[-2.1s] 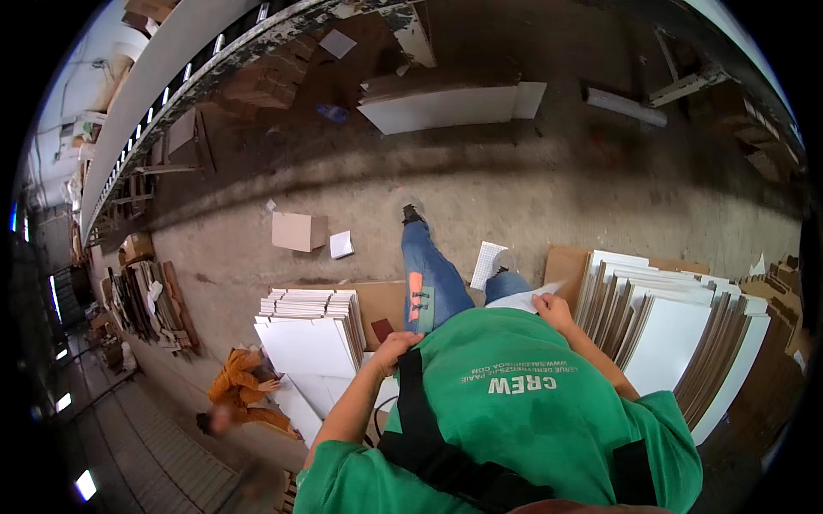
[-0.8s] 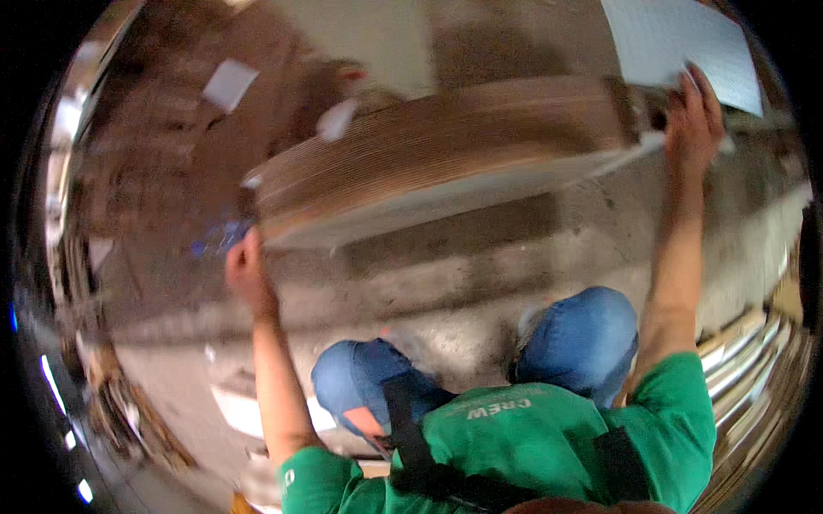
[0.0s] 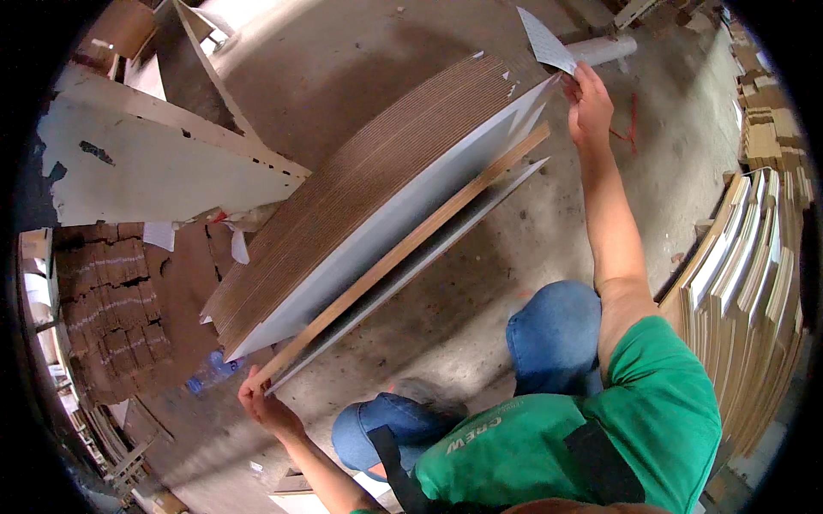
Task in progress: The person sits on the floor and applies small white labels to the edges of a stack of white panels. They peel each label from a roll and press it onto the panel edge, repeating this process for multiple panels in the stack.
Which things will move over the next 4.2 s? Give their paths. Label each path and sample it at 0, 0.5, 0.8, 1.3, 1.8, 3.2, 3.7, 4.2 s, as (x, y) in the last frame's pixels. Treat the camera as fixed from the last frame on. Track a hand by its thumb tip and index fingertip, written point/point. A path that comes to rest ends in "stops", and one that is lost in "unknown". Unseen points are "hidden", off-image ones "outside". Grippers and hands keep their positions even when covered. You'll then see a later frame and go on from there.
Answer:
white label sheet: (547, 44) (539, 52) (576, 81) (448, 97) (272, 305) (263, 388) (247, 357) (254, 330)
bundle of white panels: (405, 254) (432, 288) (441, 326) stops
white panel: (379, 225) (389, 232) (432, 279) (517, 282) stops
left hand: (255, 385)/(253, 377) (293, 401)/(287, 391) (262, 379)/(262, 373) (297, 333)/(302, 317) (302, 402)/(246, 365) (305, 422)/(285, 406) (264, 382)/(242, 358) (279, 371)/(260, 344)
right hand: (582, 72)/(580, 62) (580, 65)/(574, 58) (614, 100)/(608, 94) (519, 83)/(501, 51) (331, 296)/(303, 299) (328, 378)/(310, 356) (287, 394)/(264, 362) (304, 379)/(281, 352)

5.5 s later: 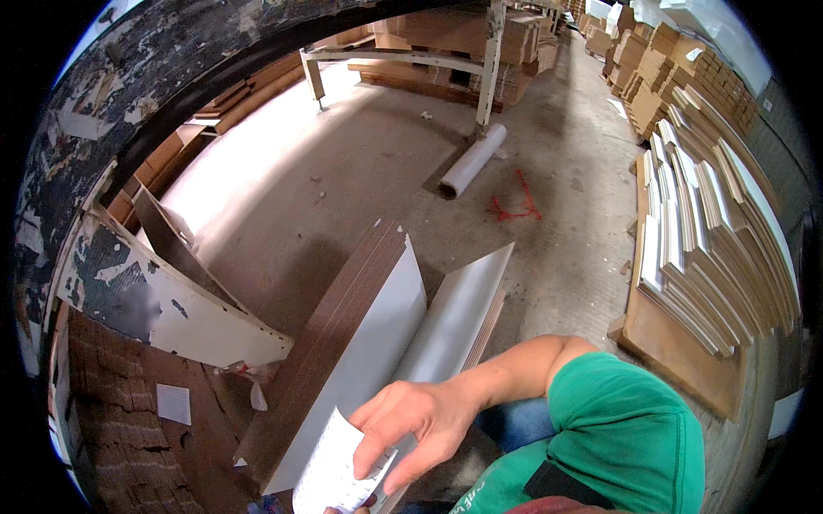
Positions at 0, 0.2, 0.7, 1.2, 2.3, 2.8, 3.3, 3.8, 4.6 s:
white label sheet: (334, 470) (336, 458) (375, 425) (363, 430) (350, 421) (358, 406) (352, 404) (347, 409) (370, 379)
left hand: outside/(328, 507) (365, 508)/(344, 501) (406, 497)/(375, 493) (404, 462)/(371, 453) (350, 430)/(343, 420) (342, 427)/(341, 415) (329, 431)/(336, 413) (352, 422)/(339, 407) (358, 437)/(356, 414)
right hand: (397, 489)/(369, 474) (401, 479)/(381, 466) (435, 359)/(413, 347) (426, 429)/(398, 408) (358, 406)/(360, 398) (364, 385)/(364, 376) (363, 376)/(364, 370) (359, 402)/(330, 395) (384, 433)/(367, 431)

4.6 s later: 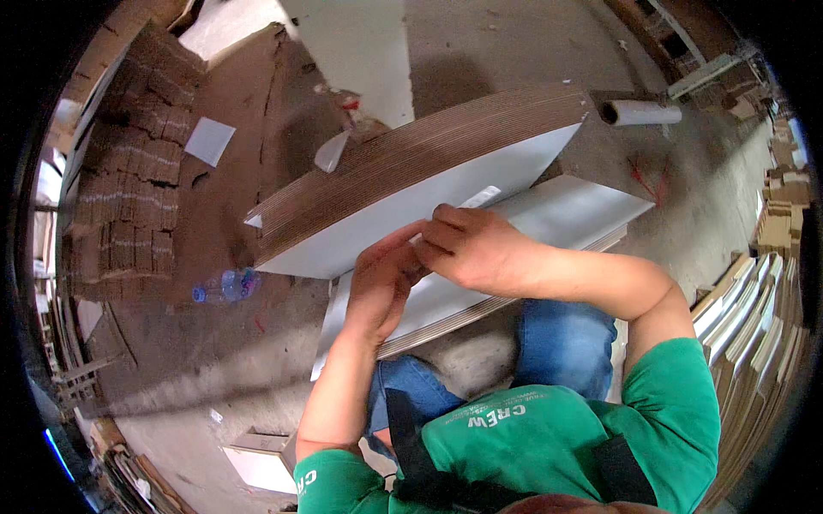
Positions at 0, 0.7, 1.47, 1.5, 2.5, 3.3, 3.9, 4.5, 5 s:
white label sheet: (476, 200) (240, 262) (249, 267) (249, 265) (259, 271) (250, 267) (246, 248) (258, 280) (290, 326)
white panel: (411, 203) (411, 203) (479, 203) (467, 221) hidden hidden hidden hidden hidden
white panel: hidden hidden (436, 200) (436, 200) (449, 240) hidden hidden hidden hidden
left hand: (415, 252)/(427, 226) (248, 275)/(243, 273) (251, 289)/(238, 276) (247, 293)/(236, 278) (271, 309)/(243, 281) (264, 290)/(238, 275) (257, 261)/(242, 258) (279, 327)/(247, 316) (329, 366)/(308, 356)
right hand: (447, 265)/(434, 250) (549, 158)/(551, 147) (600, 143)/(602, 133) (599, 144)/(602, 134) (584, 140)/(592, 136) (588, 141)/(599, 140) (547, 137)/(561, 129) (537, 207)/(537, 196) (307, 250)/(323, 298)

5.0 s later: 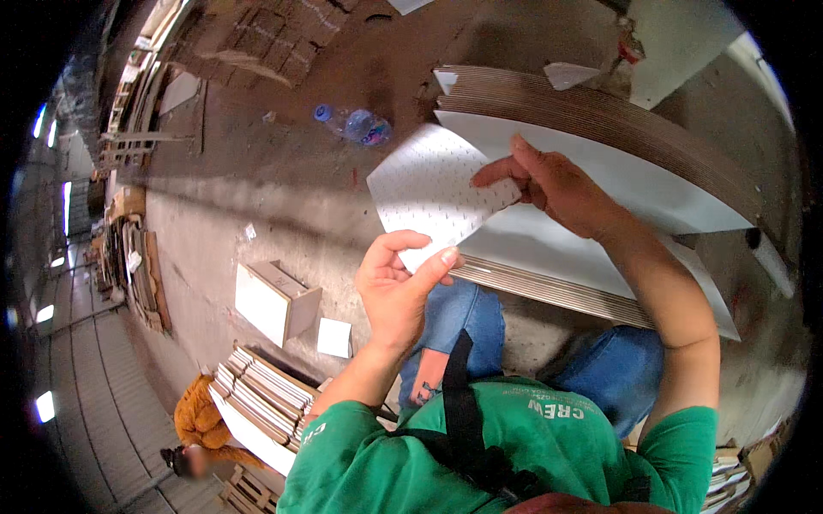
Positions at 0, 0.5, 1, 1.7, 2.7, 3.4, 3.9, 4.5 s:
white label sheet: (435, 193) (435, 204) (450, 226) (457, 220) (391, 114) (372, 128) (403, 121) (393, 113)
white panel: (604, 173) (604, 173) (604, 173) (604, 173) (604, 173) (578, 167) (592, 243) hidden
left hand: (446, 258)/(429, 234) (408, 266)/(368, 221) (428, 227)/(466, 231) (449, 214)/(476, 227) (400, 117)/(407, 109) (377, 134)/(397, 131) (398, 128)/(421, 118) (386, 111)/(406, 110)
right hand: (514, 136)/(480, 190) (502, 161)/(476, 179) (512, 196)/(504, 179) (500, 270)/(489, 242) (706, 212)/(712, 218) (717, 220)/(721, 211) (722, 221)/(731, 230) (717, 211)/(725, 212)

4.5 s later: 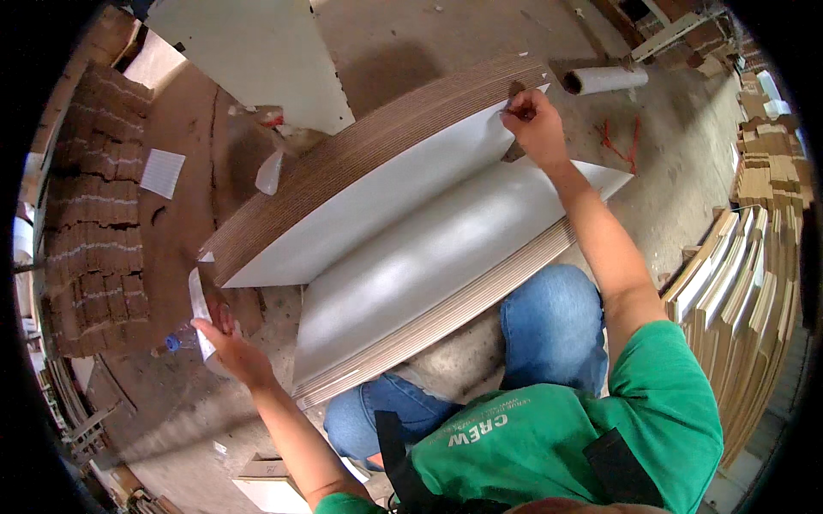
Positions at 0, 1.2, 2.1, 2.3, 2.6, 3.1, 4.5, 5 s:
white label sheet: (203, 316) (212, 318) (207, 329) (225, 340) (290, 315) (304, 334) (310, 312) (282, 301)
white panel: (379, 206) (387, 211) (431, 254) hidden hidden hidden hidden hidden
white panel: hidden hidden (379, 204) (378, 204) (392, 194) (399, 274) hidden hidden
left hand: (196, 324)/(212, 301) (207, 331)/(226, 307) (198, 357)/(207, 318) (212, 394)/(224, 325) (275, 381)/(300, 291) (318, 345)/(342, 312) (336, 284)/(357, 277) (272, 283)/(295, 267)
right hand: (506, 114)/(512, 106) (533, 102)/(532, 82) (503, 127)/(496, 103) (511, 127)/(498, 102) (509, 127)/(501, 109) (539, 219)/(531, 206) (389, 278)/(367, 270) (406, 230)/(396, 223)

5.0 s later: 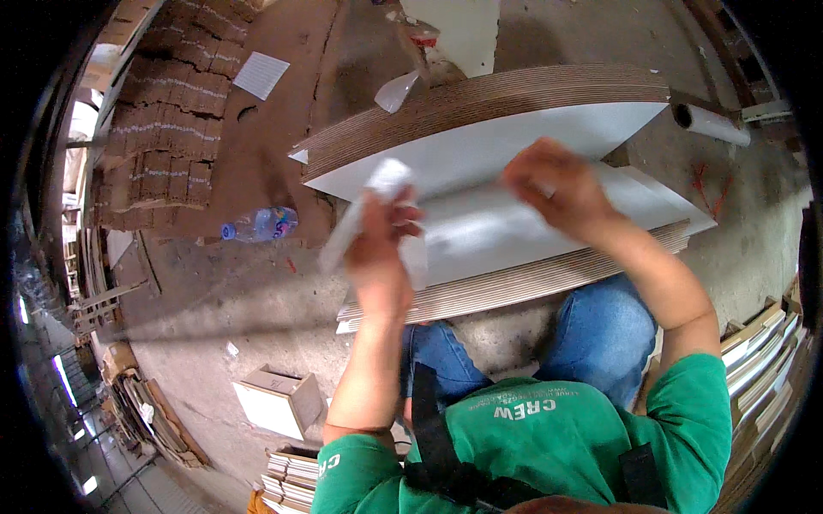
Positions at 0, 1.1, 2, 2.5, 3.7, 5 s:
white label sheet: (373, 216) (319, 231) (349, 219) (336, 195) (549, 214) (510, 251)
white panel: (476, 148) (518, 160) (535, 222) hidden hidden hidden
white panel: hidden hidden (517, 157) (524, 150) (408, 261) (408, 261)
left hand: (370, 194)/(396, 187) (354, 223)/(350, 208) (394, 204)/(386, 197) (389, 189)/(385, 180) (540, 329)/(546, 304) (549, 308)/(557, 285)
right hand: (518, 187)/(512, 178) (647, 115)/(650, 107) (642, 134)/(641, 114) (639, 145)/(637, 115) (602, 152)/(550, 155) (644, 219)/(575, 180)

